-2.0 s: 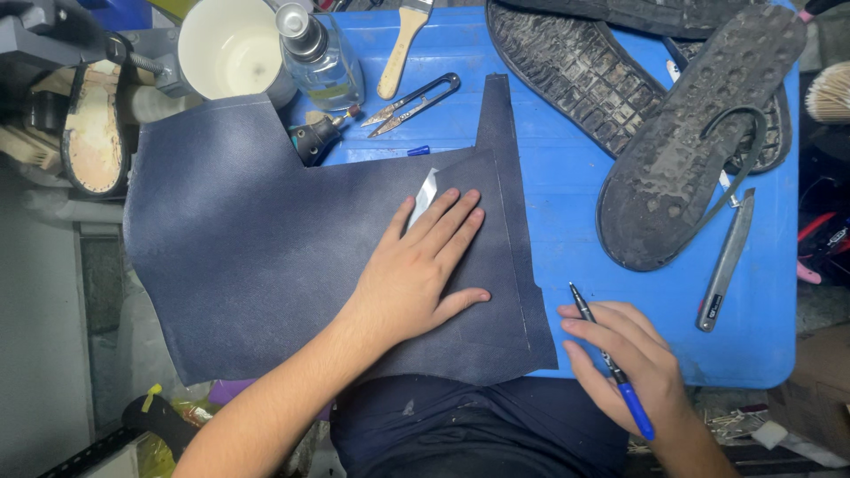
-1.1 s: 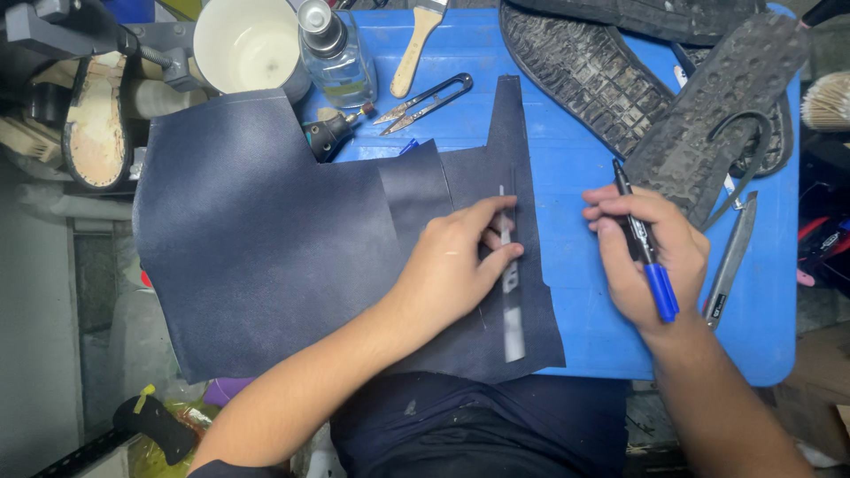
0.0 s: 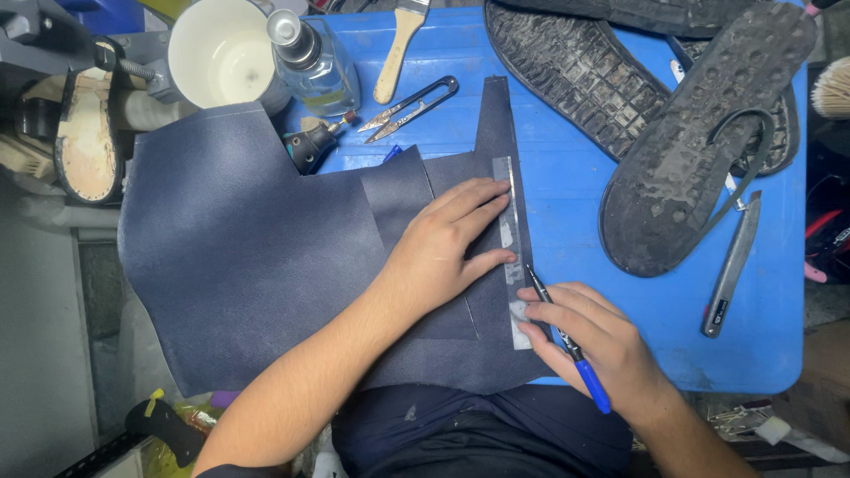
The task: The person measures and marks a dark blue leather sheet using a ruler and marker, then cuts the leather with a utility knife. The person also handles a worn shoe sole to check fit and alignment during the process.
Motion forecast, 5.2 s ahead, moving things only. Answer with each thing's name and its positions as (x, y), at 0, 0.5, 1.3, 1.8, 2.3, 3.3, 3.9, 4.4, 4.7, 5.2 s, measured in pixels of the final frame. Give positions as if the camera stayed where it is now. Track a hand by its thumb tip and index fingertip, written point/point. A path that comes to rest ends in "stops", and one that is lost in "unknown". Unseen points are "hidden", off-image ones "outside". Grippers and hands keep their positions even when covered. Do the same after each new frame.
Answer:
black and blue marker: (568, 340) (570, 338) (620, 334) (613, 370) (600, 369) (568, 175) stops
left hand: (512, 258)/(505, 195) (512, 259)/(508, 199) (510, 264)/(504, 194) (525, 281)/(511, 189) stops
right hand: (524, 332)/(530, 309) (524, 332)/(530, 308) (572, 317)/(577, 298) (563, 356)/(574, 338) (553, 355)/(562, 337) (536, 172)/(523, 154) stops

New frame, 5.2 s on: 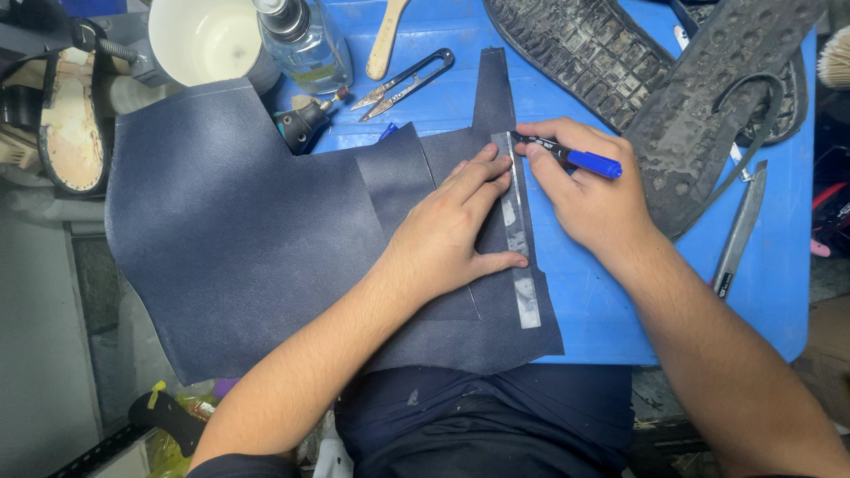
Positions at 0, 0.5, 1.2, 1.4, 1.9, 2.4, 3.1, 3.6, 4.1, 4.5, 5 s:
black and blue marker: (567, 155) (565, 158) (573, 144) (575, 177) (590, 248) (598, 295) (596, 320) (593, 322) (609, 371) (614, 365) (601, 307)
left hand: (524, 264)/(506, 173) (524, 265)/(508, 172) (520, 269)/(506, 171) (520, 269)/(507, 178) (520, 267)/(505, 178) (517, 270)/(501, 179) (520, 267)/(519, 241) (524, 284)/(511, 252) (523, 284)/(509, 252) (522, 283)/(509, 251) (525, 287)/(498, 233)
right hand: (534, 148)/(523, 129) (534, 151)/(523, 131) (531, 147)/(527, 139) (535, 177)/(530, 166) (543, 239)/(535, 223) (551, 282)/(545, 270) (550, 302)/(546, 284) (548, 306)/(546, 286) (558, 343)/(555, 329) (560, 341)/(555, 327) (553, 289)/(546, 272)

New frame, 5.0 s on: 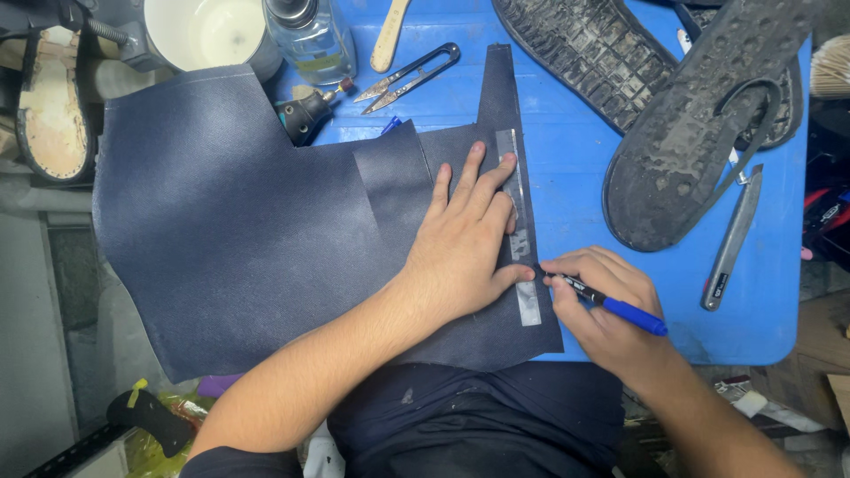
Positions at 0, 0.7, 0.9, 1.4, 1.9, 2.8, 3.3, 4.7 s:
black and blue marker: (604, 301) (571, 161) (581, 229) (647, 345) (624, 286) (619, 285) (607, 287) (509, 201)
clear plastic ruler: (519, 227) (518, 228) (520, 226) (499, 220) (479, 198) (469, 199) (469, 200) (481, 193)
small dark blue leather template: (412, 220) (412, 220) (412, 220) (412, 220) (412, 220) (404, 220) (406, 228) (437, 237)
left hand: (528, 281)/(502, 228) (529, 281)/(499, 229) (529, 281)/(499, 227) (506, 273)/(485, 211) (478, 211)/(481, 163) (465, 197)/(475, 154) (421, 236)/(377, 177) (458, 269)/(428, 205)
right hand: (556, 283)/(550, 266) (534, 154)/(530, 139) (542, 213)/(539, 197) (596, 312)/(586, 294) (577, 259)/(573, 239) (584, 256)/(571, 239) (563, 263)/(566, 245) (479, 213)/(498, 173)

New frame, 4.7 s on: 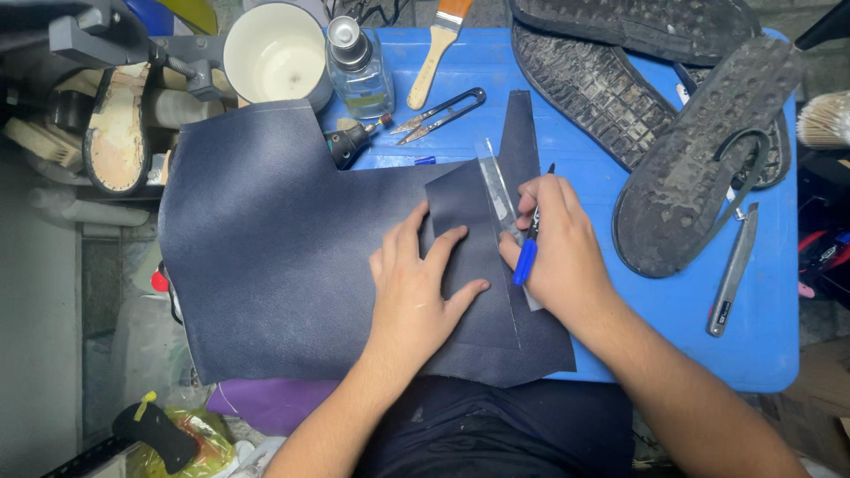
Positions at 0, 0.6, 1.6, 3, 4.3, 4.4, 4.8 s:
black and blue marker: (534, 228) (590, 232) (576, 322) (588, 354) (553, 269) (545, 299) (552, 310)
clear plastic ruler: (507, 220) (561, 184) (554, 166) stops
large dark blue leather sheet: (335, 252) (335, 252) (335, 252) (351, 251) (457, 335) (458, 335) (466, 340)
small dark blue leather template: (469, 256) (512, 260) (518, 252) (526, 256) (447, 259) (449, 259) (471, 263)
left hand: (484, 288)/(461, 228) (507, 294)/(494, 236) (526, 230)/(531, 178) (522, 203)/(512, 119) (402, 258)/(322, 215) (404, 258)/(345, 223) (404, 272)/(396, 248)
right hand: (506, 237)/(525, 203) (559, 221)/(580, 207) (536, 304)/(565, 304) (546, 331)/(588, 326) (526, 253)/(542, 249) (511, 273)/(535, 283) (513, 291)/(539, 289)

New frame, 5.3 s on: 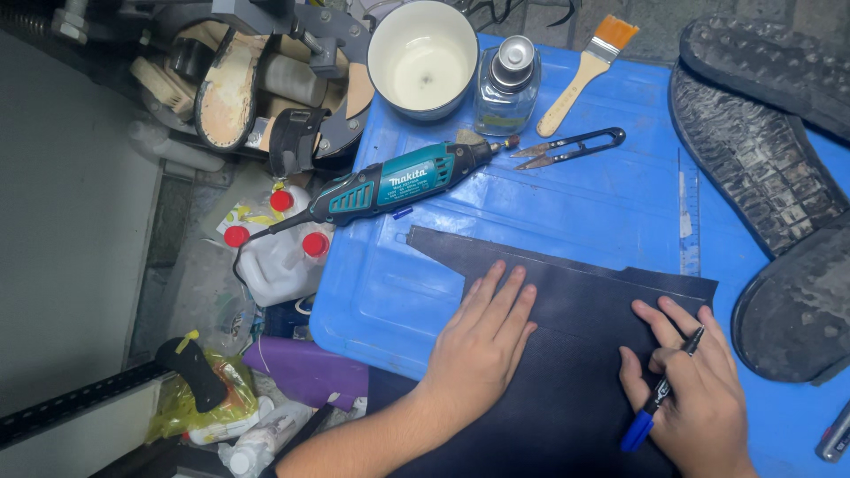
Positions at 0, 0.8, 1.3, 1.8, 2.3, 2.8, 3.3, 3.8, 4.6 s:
black and blue marker: (663, 389) (667, 387) (665, 388) (663, 393) (687, 386) (677, 380) (676, 382) (676, 382) (685, 382)
left hand: (535, 326)/(532, 286) (538, 327)/(527, 286) (535, 325)/(525, 284) (550, 319)/(527, 284) (561, 322)/(531, 284) (562, 318)/(531, 282) (560, 325)/(527, 282) (558, 321)/(555, 273) (539, 323)/(568, 263)
right hand: (625, 348)/(659, 368) (628, 348)/(658, 369) (624, 351)/(658, 371) (630, 349)/(664, 368) (654, 346)/(686, 367) (630, 348)/(675, 359) (628, 344)/(669, 358) (633, 345)/(673, 362) (642, 344)/(685, 363)

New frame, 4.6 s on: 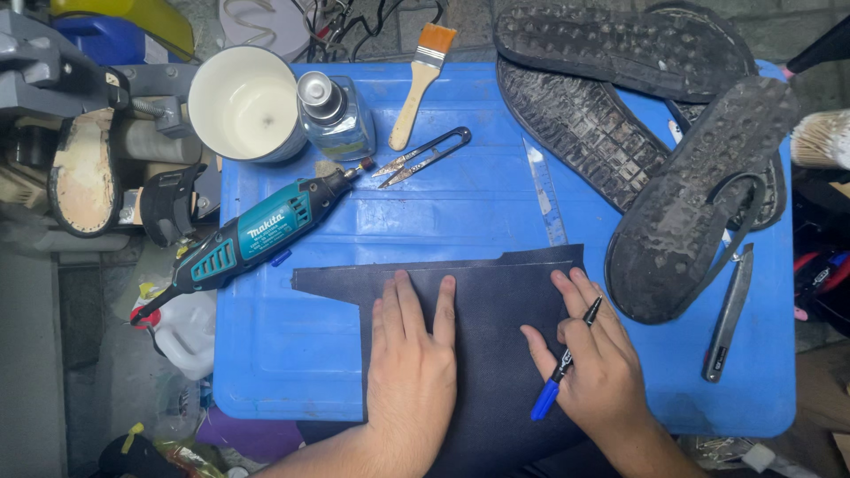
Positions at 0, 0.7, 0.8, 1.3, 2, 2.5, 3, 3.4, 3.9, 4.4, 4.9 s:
black and blue marker: (567, 358) (585, 374) (611, 390) (644, 379) (630, 357) (630, 356) (628, 357) (630, 376) (568, 337) (571, 344) (568, 354)
left hand: (430, 339)/(438, 275) (467, 339)/(509, 294) (471, 336)/(502, 295) (499, 318)/(500, 289) (487, 312)/(539, 312) (489, 312)/(538, 309) (489, 310)/(539, 310) (488, 317)/(536, 311) (437, 332)/(423, 292) (426, 343)/(399, 304) (423, 339)/(401, 303)
right hand: (526, 331)/(562, 341) (549, 346)/(578, 355) (569, 356)/(592, 362) (586, 346)/(583, 331) (567, 340)/(569, 324) (568, 339)/(567, 323) (567, 341)/(566, 324) (577, 333)/(569, 319) (523, 313)/(525, 298) (529, 317)/(533, 304) (529, 321)/(534, 307)

